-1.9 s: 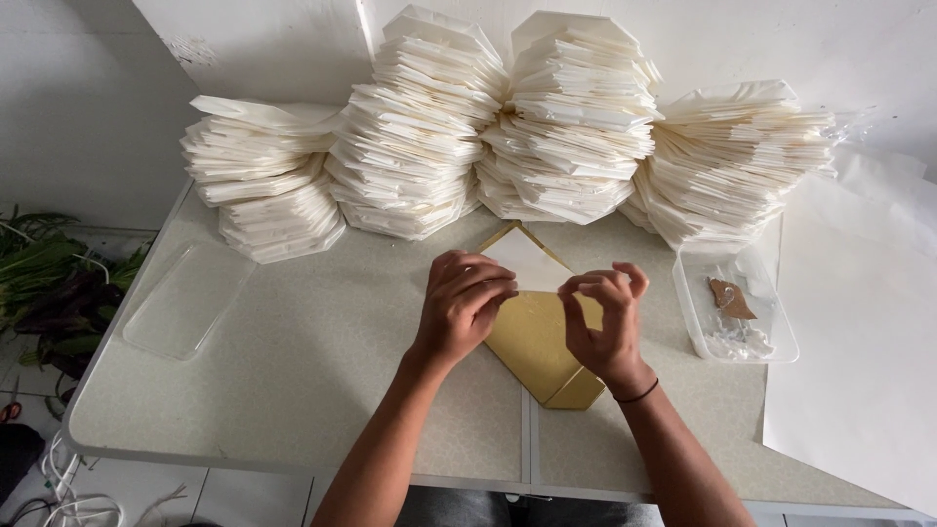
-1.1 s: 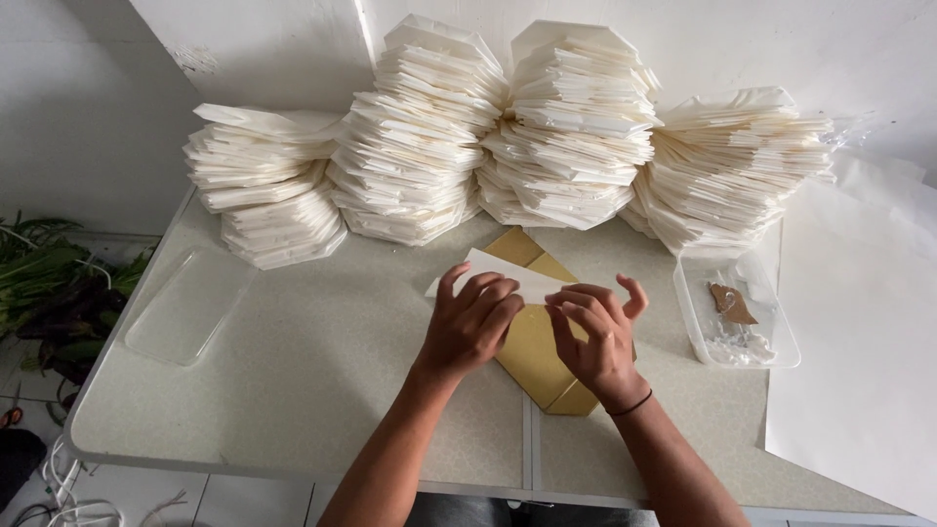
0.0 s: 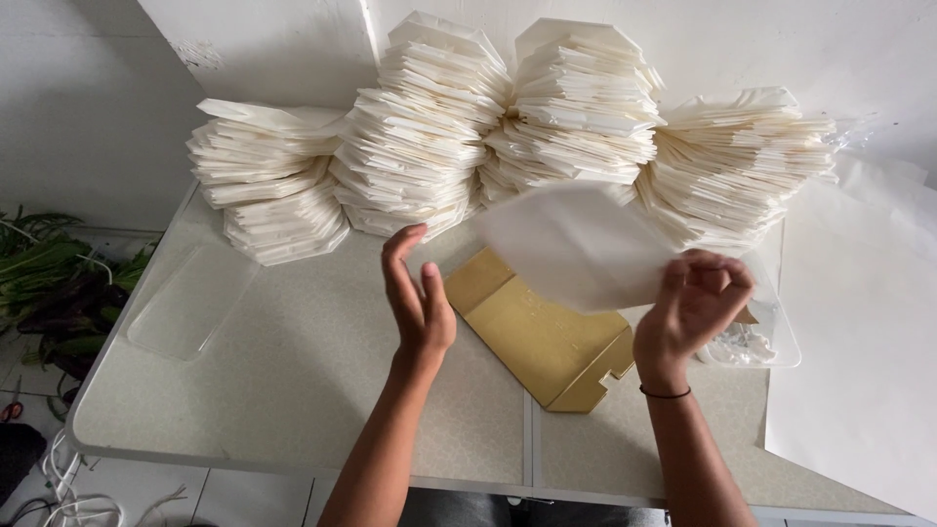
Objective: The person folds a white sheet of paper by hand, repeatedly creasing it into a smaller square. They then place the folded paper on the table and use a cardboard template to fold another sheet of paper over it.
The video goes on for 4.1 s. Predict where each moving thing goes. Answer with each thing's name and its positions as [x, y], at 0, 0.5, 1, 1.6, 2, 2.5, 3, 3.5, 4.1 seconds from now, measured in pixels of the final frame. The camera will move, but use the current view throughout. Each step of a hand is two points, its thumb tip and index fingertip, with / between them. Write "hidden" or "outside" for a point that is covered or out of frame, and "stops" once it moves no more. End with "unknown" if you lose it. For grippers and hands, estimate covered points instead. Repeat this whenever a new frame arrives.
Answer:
folded white paper bag: [574, 246] [589, 207] [562, 201] [540, 196] [536, 210] [548, 219] [550, 210] [525, 199] [533, 202]
left hand: [424, 265]/[421, 232] [536, 296]/[536, 303] [531, 298]/[524, 281] [520, 289]/[501, 258] [498, 275]/[490, 259] [504, 275]/[497, 270] [495, 275]/[486, 248] [496, 277]/[486, 256] [524, 294]/[497, 266]
right hand: [682, 263]/[719, 264] [644, 267]/[663, 257] [550, 290]/[584, 255] [576, 275]/[614, 242] [578, 277]/[619, 240] [556, 296]/[594, 241] [573, 294]/[621, 225] [536, 309]/[558, 255] [539, 298]/[569, 255]

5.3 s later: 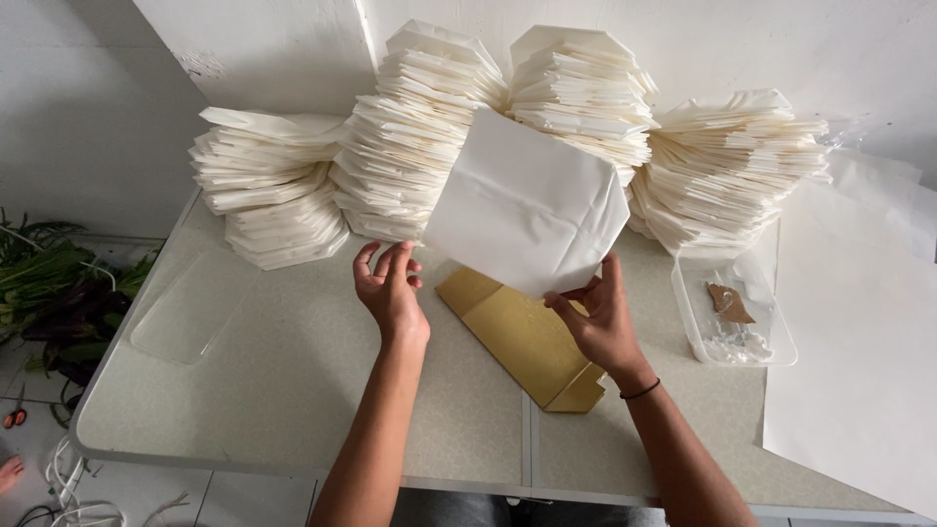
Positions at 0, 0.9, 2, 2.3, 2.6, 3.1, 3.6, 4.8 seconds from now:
folded white paper bag: [526, 202] [531, 218] [526, 210] [509, 221] [503, 220] [494, 236] [487, 227] [521, 234]
left hand: [410, 245]/[377, 245] [526, 302]/[515, 283] [525, 298]/[496, 243] [529, 300]/[499, 258] [518, 302]/[491, 259] [517, 314]/[494, 254] [533, 306]/[520, 265] [535, 338]/[541, 304]
right hand: [549, 299]/[578, 253] [532, 300]/[564, 254] [568, 279]/[601, 240] [547, 292]/[587, 244] [568, 277]/[604, 242] [568, 283]/[597, 237] [545, 300]/[571, 247] [660, 249]/[679, 229]

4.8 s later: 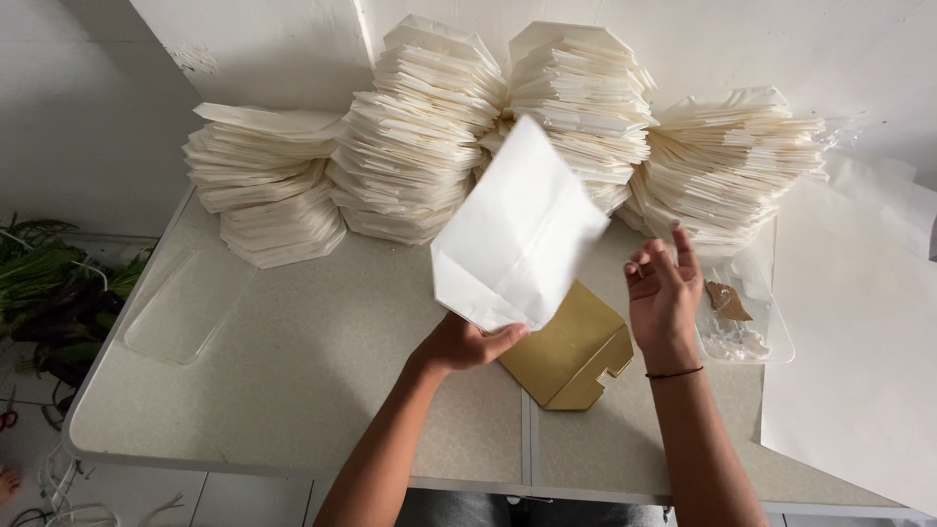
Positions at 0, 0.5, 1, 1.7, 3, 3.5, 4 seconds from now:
folded white paper bag: [518, 231] [521, 217] [557, 209] [546, 187] [500, 215] [499, 217] [549, 186]
left hand: [532, 335]/[538, 301] [539, 299]/[536, 290] [492, 267]/[490, 272] [517, 274]/[517, 279] [401, 242]/[404, 239] [397, 242]/[401, 241] [502, 267]/[513, 276]
right hand: [657, 246]/[676, 226] [552, 288]/[600, 233] [614, 259]/[672, 224] [548, 287]/[592, 237] [537, 305]/[566, 245] [535, 306]/[567, 247] [547, 289]/[599, 234]

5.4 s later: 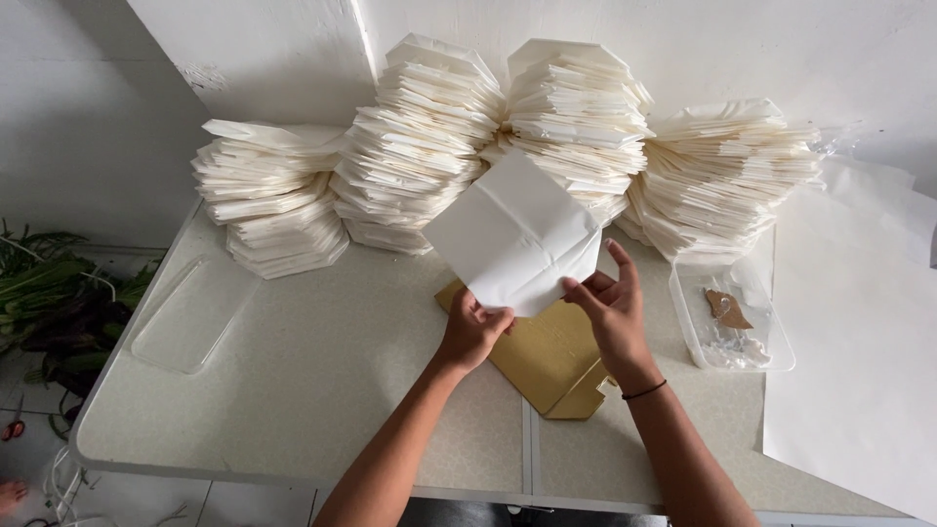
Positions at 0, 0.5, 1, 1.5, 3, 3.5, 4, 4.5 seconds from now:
folded white paper bag: [514, 234] [505, 237] [518, 246] [520, 263] [545, 210] [539, 217] [527, 225] [553, 229]
left hand: [512, 319]/[511, 299] [537, 322]/[522, 286] [522, 340]/[518, 289] [514, 354]/[516, 325] [516, 296]/[502, 282] [517, 305]/[496, 275] [514, 309]/[496, 280] [512, 302]/[507, 296]
right hand: [566, 285]/[609, 243] [569, 280]/[610, 241] [609, 267]/[640, 237] [598, 272]/[623, 237] [591, 272]/[613, 242] [627, 257]/[662, 238] [614, 257]/[653, 248] [625, 263]/[649, 245]

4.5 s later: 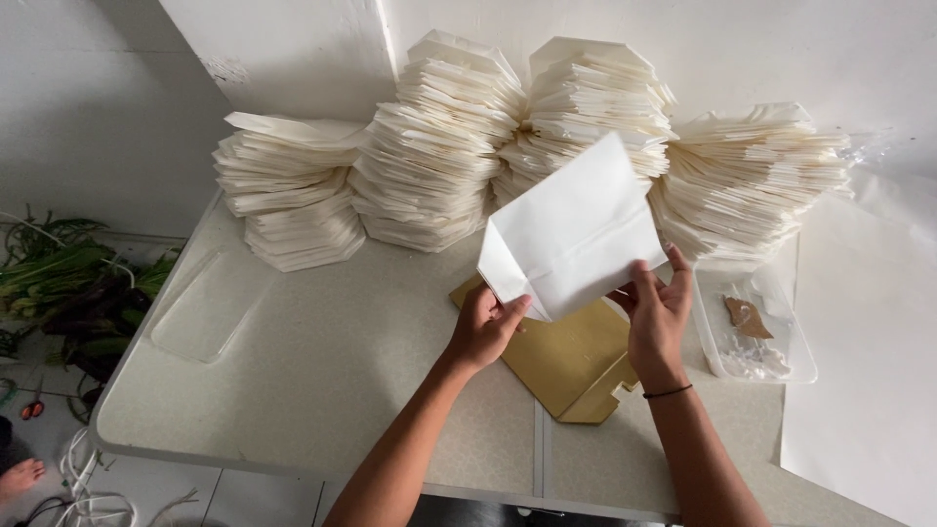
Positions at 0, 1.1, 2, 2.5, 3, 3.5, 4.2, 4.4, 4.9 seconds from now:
folded white paper bag: [571, 230] [248, 127] [305, 133] [305, 153] [296, 136] stops
gold cardboard template: [556, 341] [556, 341] [556, 341] [556, 341] [556, 341] [535, 349] [541, 375] stops
large white paper sheet: [871, 373] [871, 373] [871, 373] [871, 373] [871, 373] [871, 373] [871, 373] [871, 373] [901, 397]
left hand: [527, 302]/[523, 296] [284, 150]/[263, 145] [285, 122]/[261, 100] [304, 183]/[293, 163] [395, 214]/[358, 174] [525, 341]/[507, 296] [543, 341]/[529, 302] stops
right hand: [644, 266]/[668, 249] [550, 325]/[553, 286] [548, 326]/[549, 290] [546, 326]/[546, 295] [547, 323]/[549, 289] [576, 304]/[608, 269] [709, 258]/[750, 234] [834, 310]/[897, 288] [912, 467]/outside

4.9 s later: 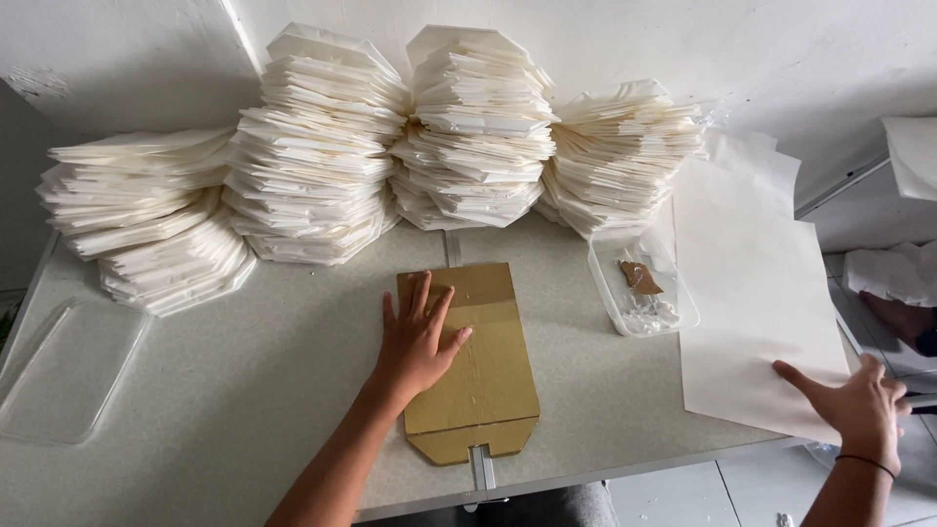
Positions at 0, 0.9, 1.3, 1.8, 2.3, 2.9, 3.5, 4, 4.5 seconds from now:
large white paper sheet: [761, 315] [760, 316] [758, 316] [763, 325] [768, 334] [760, 326] [750, 324] [743, 329] [749, 331]
left hand: [468, 329]/[449, 288] [468, 329]/[449, 287] [468, 327]/[450, 284] [468, 325]/[450, 282] [468, 327]/[451, 282] [467, 325]/[450, 283] [535, 367]/[531, 380] [724, 430]/[685, 415] [705, 411]/[693, 379]
right hand: [775, 368]/[872, 356] [849, 393]/[896, 368] [792, 396]/[878, 381] [673, 398]/[726, 366] [697, 416]/[730, 380] [725, 401]/[755, 373] [740, 396]/[745, 376] [720, 408]/[731, 384] [713, 422]/[720, 378]

